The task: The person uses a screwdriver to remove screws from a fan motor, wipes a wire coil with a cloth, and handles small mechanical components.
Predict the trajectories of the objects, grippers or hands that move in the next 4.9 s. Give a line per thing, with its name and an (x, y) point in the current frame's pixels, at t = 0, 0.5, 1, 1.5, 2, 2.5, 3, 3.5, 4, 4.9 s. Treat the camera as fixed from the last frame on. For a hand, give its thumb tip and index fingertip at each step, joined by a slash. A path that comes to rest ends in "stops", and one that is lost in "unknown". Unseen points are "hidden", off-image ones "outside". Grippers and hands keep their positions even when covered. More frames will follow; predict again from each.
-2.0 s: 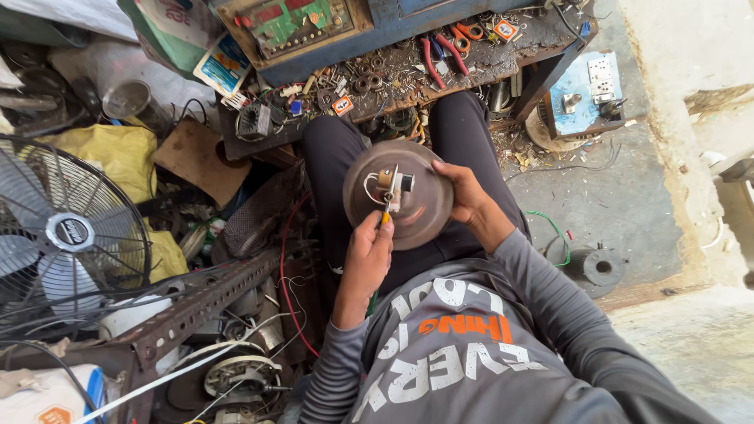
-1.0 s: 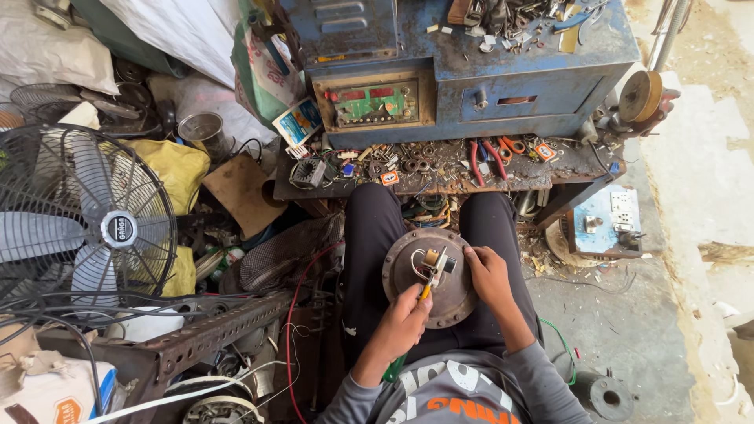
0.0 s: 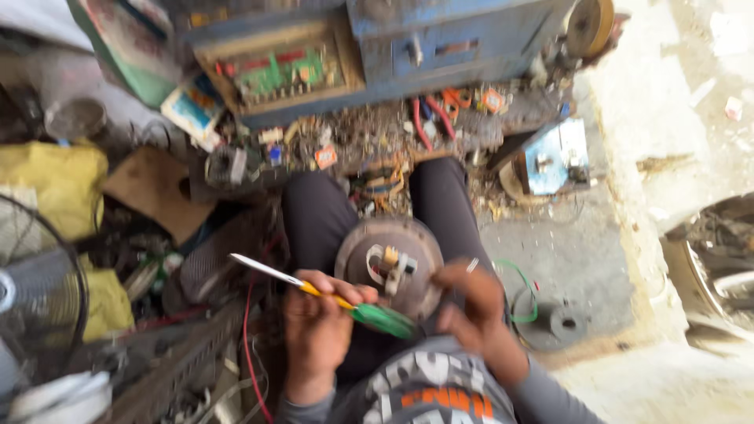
round brown fan motor with capacitor: (389, 267) (389, 267) (389, 267) (393, 253) (396, 259) (402, 247) (402, 255) (390, 262) (379, 260) (376, 289)
green and yellow screwdriver: (330, 297) (297, 210) (409, 180) (481, 109) (484, 109) (531, 164) (499, 163) hidden hidden hidden
small blue metal cabinet door: (459, 47) (459, 47) (459, 47) (476, 37) (480, 44) (553, 78) (563, 92) stops
left hand: (325, 303)/(328, 289) (302, 209)/(295, 201) (374, 213)/(346, 180) (345, 226)/(353, 212) (352, 228)/(356, 218) (355, 224)/(356, 213) (361, 222)/(364, 216) (349, 227)/(355, 221) (338, 234)/(345, 228) (338, 238)/(345, 234)
right hand: (438, 307)/(438, 270) (528, 175)/(460, 150) (417, 202)/(424, 194) (472, 131)/(482, 136) (473, 129)/(480, 139) (512, 173)/(510, 181) (488, 179)/(480, 185) (447, 84)/(461, 62) (409, 275)/(383, 257) (363, 284)/(417, 266)

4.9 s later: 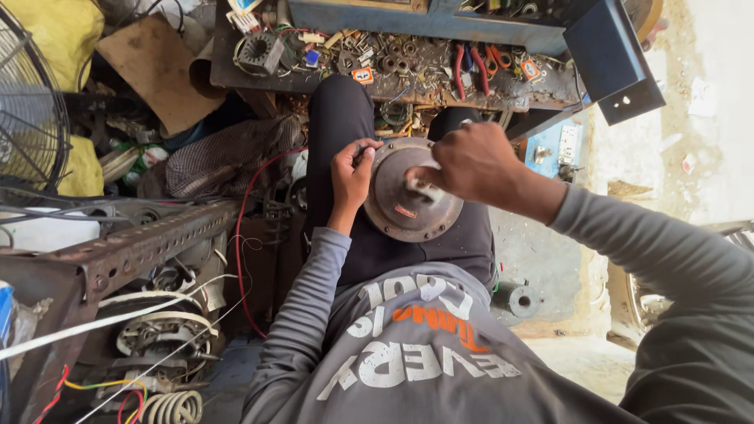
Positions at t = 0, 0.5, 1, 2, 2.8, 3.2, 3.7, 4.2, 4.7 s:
left hand: (371, 147)/(378, 145) (372, 148)/(379, 147) (373, 150)/(380, 147) (378, 156)/(379, 149) (407, 190)/(400, 182) (404, 193)/(400, 187) (415, 203)/(406, 200) (377, 182)/(371, 164) (378, 182)/(373, 168)
right hand: (410, 175)/(461, 171) (494, 163)/(506, 187) (468, 194)/(475, 192) (432, 216)/(444, 212) (443, 206)/(462, 192) (445, 192)/(451, 165) (432, 181)/(431, 174) (433, 185)/(436, 181) (427, 178)/(433, 170)

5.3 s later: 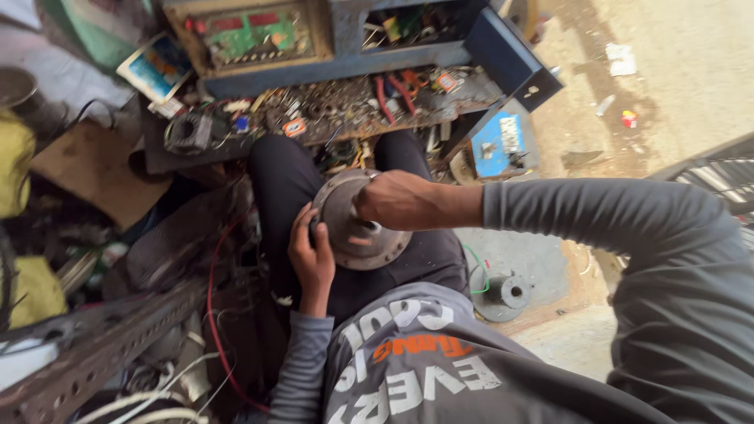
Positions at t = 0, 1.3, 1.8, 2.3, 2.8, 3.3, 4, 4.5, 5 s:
round brown fan motor with capacitor: (362, 220) (360, 218) (359, 218) (357, 214) (362, 201) (373, 213) (370, 199) (371, 205) (377, 226)
left hand: (321, 223)/(316, 211) (319, 222)/(316, 210) (318, 222)/(316, 211) (315, 218)/(313, 206) (319, 222)/(315, 208) (345, 253)/(337, 240) (331, 238)/(322, 225) (328, 215)/(311, 203) (328, 215)/(325, 220)
right hand: (369, 213)/(371, 211) (360, 226)/(368, 207) (366, 207)/(369, 205) (351, 205)/(376, 188) (404, 169)/(396, 170) (402, 197)/(405, 180) (403, 186)/(410, 172) (428, 175)/(424, 172) (425, 191)/(417, 204)

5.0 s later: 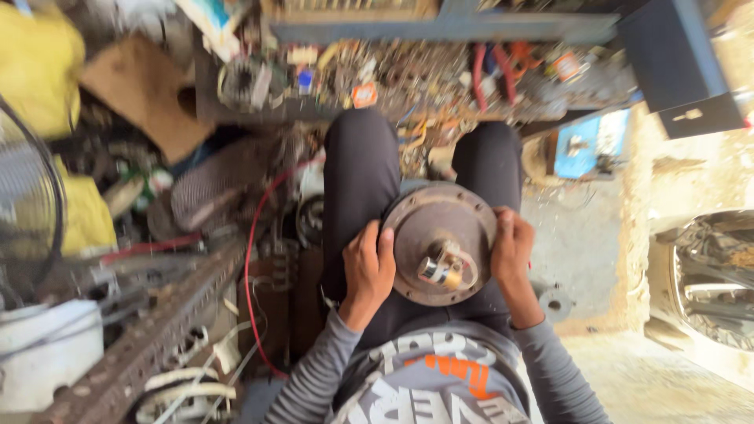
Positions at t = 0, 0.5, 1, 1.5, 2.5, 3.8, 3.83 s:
round brown fan motor with capacitor: (439, 244) (441, 259) (442, 246) (442, 277) (429, 247) (424, 230) (421, 231)
green and yellow screwdriver: hidden hidden hidden (556, 218) (460, 200) (480, 197) (509, 195)
left hand: (389, 229)/(383, 228) (392, 226)/(385, 211) (412, 216)/(402, 214) (414, 224)/(406, 210) (381, 232)/(380, 209) stops
right hand: (506, 212)/(489, 217) (542, 140)/(546, 137) (545, 13)/outside (722, 183)/(689, 148) (556, 190)/(509, 184) (622, 208)/(566, 224) (648, 216)/(586, 230)

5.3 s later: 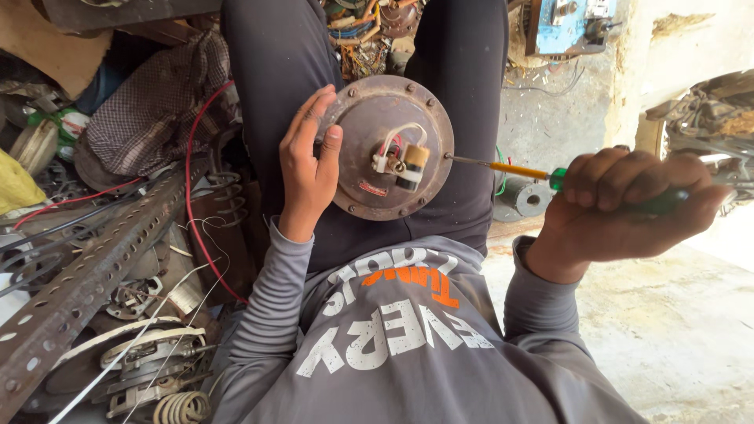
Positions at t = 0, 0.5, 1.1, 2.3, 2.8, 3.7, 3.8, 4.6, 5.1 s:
round brown fan motor with capacitor: (386, 148) (386, 146) (377, 135) (367, 130) (375, 140) (393, 145) stops
green and yellow screwdriver: (554, 178) (557, 162) (468, 159) (499, 176) (498, 172) (544, 175) (547, 173) (539, 167) (545, 151)
left hand: (336, 122)/(330, 93) (334, 121)/(333, 93) (348, 133)/(323, 92) (342, 138)/(318, 101) (343, 138)/(317, 105) (410, 170)/(413, 157) (411, 166)/(413, 146) (401, 166)/(407, 146) (402, 167)/(405, 150)
right hand: (729, 205)/(640, 200) (743, 181)/(645, 167) (531, 193)/(534, 221) (493, 205)/(542, 228) (540, 232)/(568, 244) (711, 214)/(627, 218) (716, 216)/(633, 216) (682, 195)/(608, 214) (712, 155)/(633, 176)

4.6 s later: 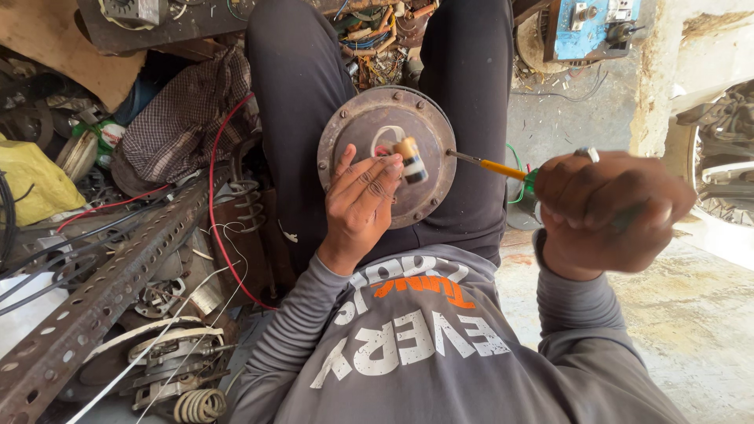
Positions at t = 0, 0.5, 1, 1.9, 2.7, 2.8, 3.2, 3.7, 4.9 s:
round brown fan motor with capacitor: (386, 157) (387, 158) (388, 159) (380, 159) (374, 156) (373, 155) (372, 161) (375, 170) (384, 161)
green and yellow screwdriver: (524, 178) (533, 162) (525, 163) (489, 168) (478, 168) (477, 169) (458, 160) (463, 174) (592, 215)
left hand: (397, 176)/(399, 157) (399, 177)/(398, 161) (406, 180)/(396, 161) (396, 186)/(393, 168) (390, 185)/(388, 170) (389, 184)/(390, 168) (388, 188)/(387, 171) (379, 189)/(371, 161) (346, 107)/(352, 79)
right hand: (665, 208)/(597, 226) (700, 166)/(624, 186) (666, 162)/(609, 197) (596, 221)/(591, 235) (585, 235)/(576, 240) (578, 256)/(575, 258) (556, 220)/(567, 219) (541, 225)/(516, 227) outside/(691, 255)

